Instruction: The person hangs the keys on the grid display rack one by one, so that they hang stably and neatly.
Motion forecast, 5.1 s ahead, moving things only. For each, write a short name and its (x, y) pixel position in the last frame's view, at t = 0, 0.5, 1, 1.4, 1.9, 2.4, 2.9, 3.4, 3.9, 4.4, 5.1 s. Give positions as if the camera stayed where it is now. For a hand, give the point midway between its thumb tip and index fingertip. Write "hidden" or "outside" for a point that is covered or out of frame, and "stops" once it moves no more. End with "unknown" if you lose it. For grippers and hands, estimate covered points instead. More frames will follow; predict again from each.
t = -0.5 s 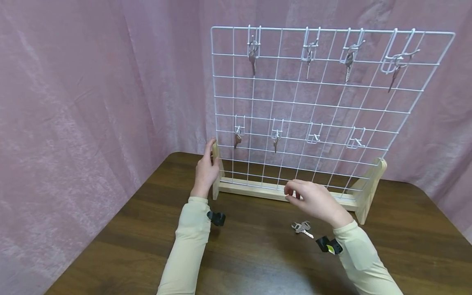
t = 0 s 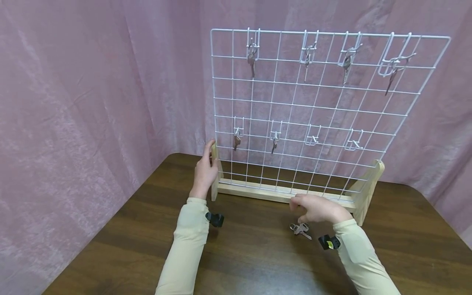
silver key on a ring: (302, 228) (300, 227) (299, 228) (297, 227) (298, 224) (301, 223) (308, 209) (303, 205) (306, 208) (304, 201) (307, 199)
right hand: (293, 217) (298, 228) (299, 229) (298, 229) (299, 224) (300, 218) (304, 204) (300, 198) (301, 199) (302, 194) (303, 191)

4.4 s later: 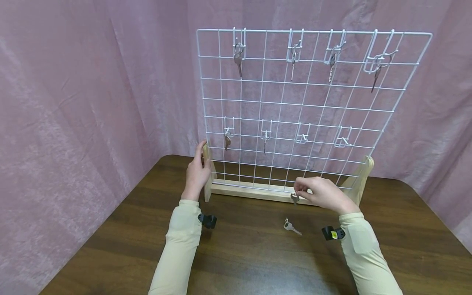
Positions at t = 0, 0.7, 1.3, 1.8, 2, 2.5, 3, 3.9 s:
silver key on a ring: (295, 199) (298, 197) (297, 198) (297, 198) (298, 199) (299, 183) (306, 147) (303, 152)
right hand: (294, 192) (294, 189) (294, 188) (294, 189) (294, 188) (297, 172) (304, 138) (302, 140)

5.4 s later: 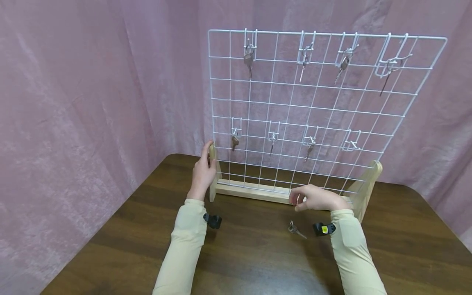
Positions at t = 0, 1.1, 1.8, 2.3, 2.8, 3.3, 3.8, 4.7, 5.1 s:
silver key on a ring: (296, 230) (294, 230) (295, 230) (290, 208) (288, 204) (301, 189) (328, 172) (356, 161) (350, 159)
right hand: (291, 207) (286, 222) (289, 221) (288, 205) (288, 199) (299, 182) (330, 159) (361, 145) (354, 146)

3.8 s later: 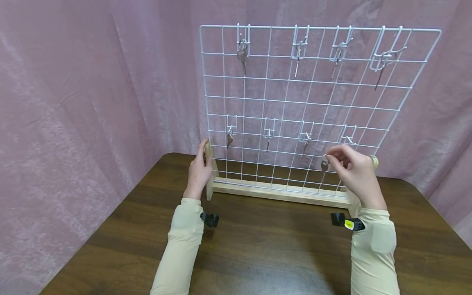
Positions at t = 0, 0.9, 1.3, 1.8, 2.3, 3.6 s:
silver key on a ring: (324, 168) (352, 157) (346, 155) (344, 150) stops
right hand: (326, 155) (356, 141) (349, 142) stops

